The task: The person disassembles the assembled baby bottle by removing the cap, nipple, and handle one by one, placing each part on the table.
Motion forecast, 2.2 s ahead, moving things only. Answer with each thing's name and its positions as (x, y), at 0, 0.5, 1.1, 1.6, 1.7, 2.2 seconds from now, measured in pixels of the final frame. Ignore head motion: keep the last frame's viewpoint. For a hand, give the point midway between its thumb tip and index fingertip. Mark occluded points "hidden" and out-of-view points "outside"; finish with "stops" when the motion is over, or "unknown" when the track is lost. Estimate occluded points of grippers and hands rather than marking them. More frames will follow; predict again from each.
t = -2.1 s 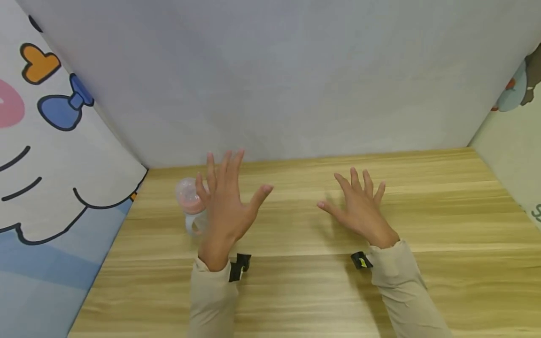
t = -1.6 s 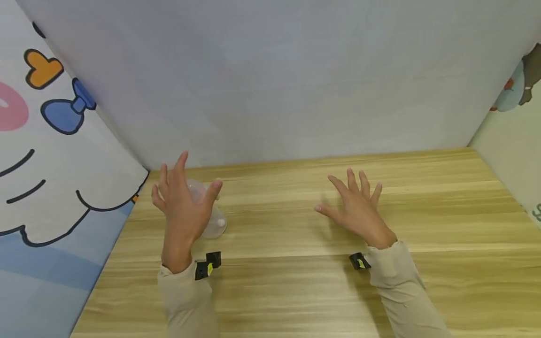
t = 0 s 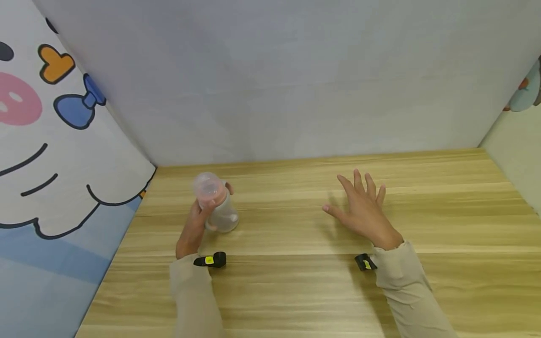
baby bottle with pink collar and handles: (218, 206) (226, 204) (226, 199) (243, 192) (254, 185) (264, 188)
clear dome bottle cap: (208, 187) (215, 186) (211, 180) (217, 176) (223, 173) (240, 174)
left hand: (218, 192) (226, 193) (221, 189) (225, 187) (228, 184) (237, 184)

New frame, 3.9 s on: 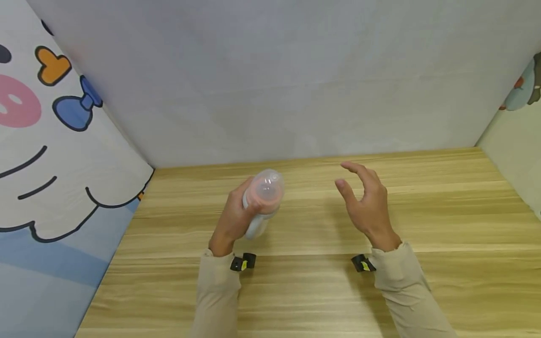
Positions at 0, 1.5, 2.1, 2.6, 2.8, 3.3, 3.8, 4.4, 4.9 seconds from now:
baby bottle with pink collar and handles: (261, 205) (302, 201) (302, 207) (310, 197) (312, 196) (328, 192) (325, 205) (324, 207) (327, 200)
clear dome bottle cap: (269, 185) (313, 184) (316, 189) (323, 177) (327, 177) (340, 169) (340, 178) (340, 181) (342, 174)
left hand: (262, 189) (302, 191) (304, 196) (310, 180) (311, 178) (320, 176) (323, 196) (331, 205) (332, 193)
right hand: (332, 172) (316, 177) (309, 184) (311, 173) (315, 171) (330, 161) (329, 165) (326, 169) (334, 161)

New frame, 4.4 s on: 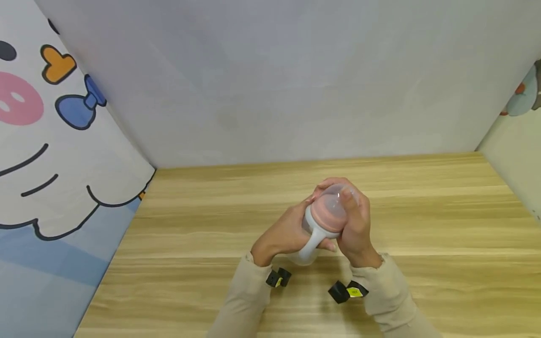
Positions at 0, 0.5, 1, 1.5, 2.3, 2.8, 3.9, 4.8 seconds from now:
baby bottle with pink collar and handles: (320, 224) (323, 217) (330, 215) (326, 215) (323, 216) stops
clear dome bottle cap: (337, 200) (340, 192) (347, 188) (345, 188) (341, 190) (338, 190) (351, 184) (368, 175)
left hand: (327, 222) (329, 210) (335, 206) (330, 207) (328, 206) (323, 207) (326, 219) (324, 219)
right hand: (322, 188) (331, 180) (339, 170) (341, 171) (337, 171) (329, 179) (344, 168) (354, 164)

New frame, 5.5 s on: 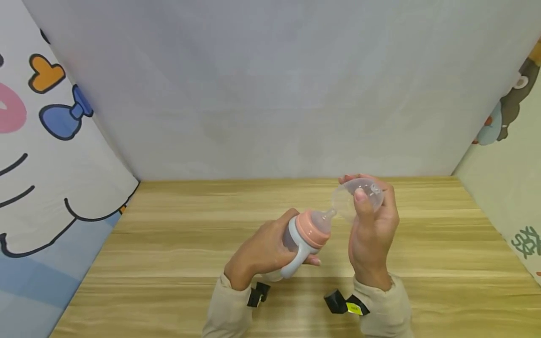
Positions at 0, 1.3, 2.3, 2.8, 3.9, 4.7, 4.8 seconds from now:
clear dome bottle cap: (358, 198) (366, 193) stops
right hand: (350, 184) (356, 179) (356, 177) (356, 178) (361, 180) stops

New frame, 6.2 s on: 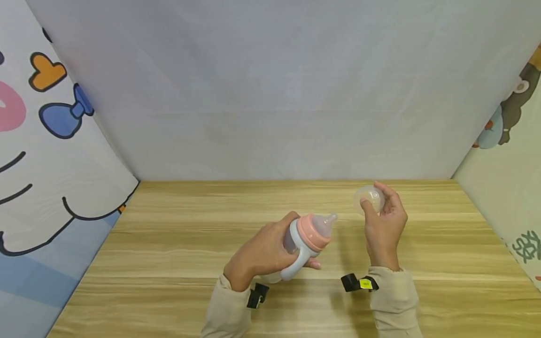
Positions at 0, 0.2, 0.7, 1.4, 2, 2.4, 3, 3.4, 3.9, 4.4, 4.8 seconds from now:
clear dome bottle cap: (369, 200) (369, 201) (370, 204) (370, 207) (369, 208) (369, 210) (370, 212) (369, 214) (369, 216) stops
right hand: (359, 190) (359, 192) (359, 195) (358, 198) (358, 199) (358, 200) (358, 202) (357, 203) (358, 205) stops

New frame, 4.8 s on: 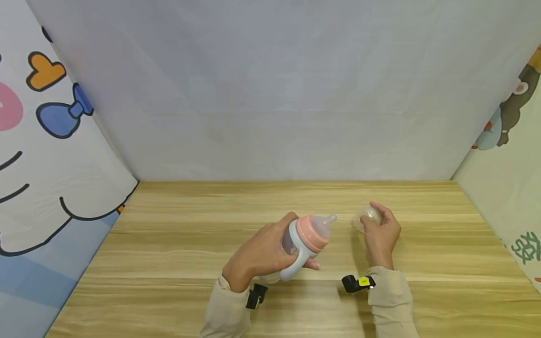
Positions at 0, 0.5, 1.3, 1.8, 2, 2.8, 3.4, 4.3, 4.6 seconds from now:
left hand: (295, 236) (295, 236) (295, 236) (295, 236) (295, 236) (293, 235) (303, 238) stops
right hand: (358, 208) (358, 209) (359, 210) (359, 210) (358, 210) (361, 193) (350, 182) (315, 194) (301, 200)

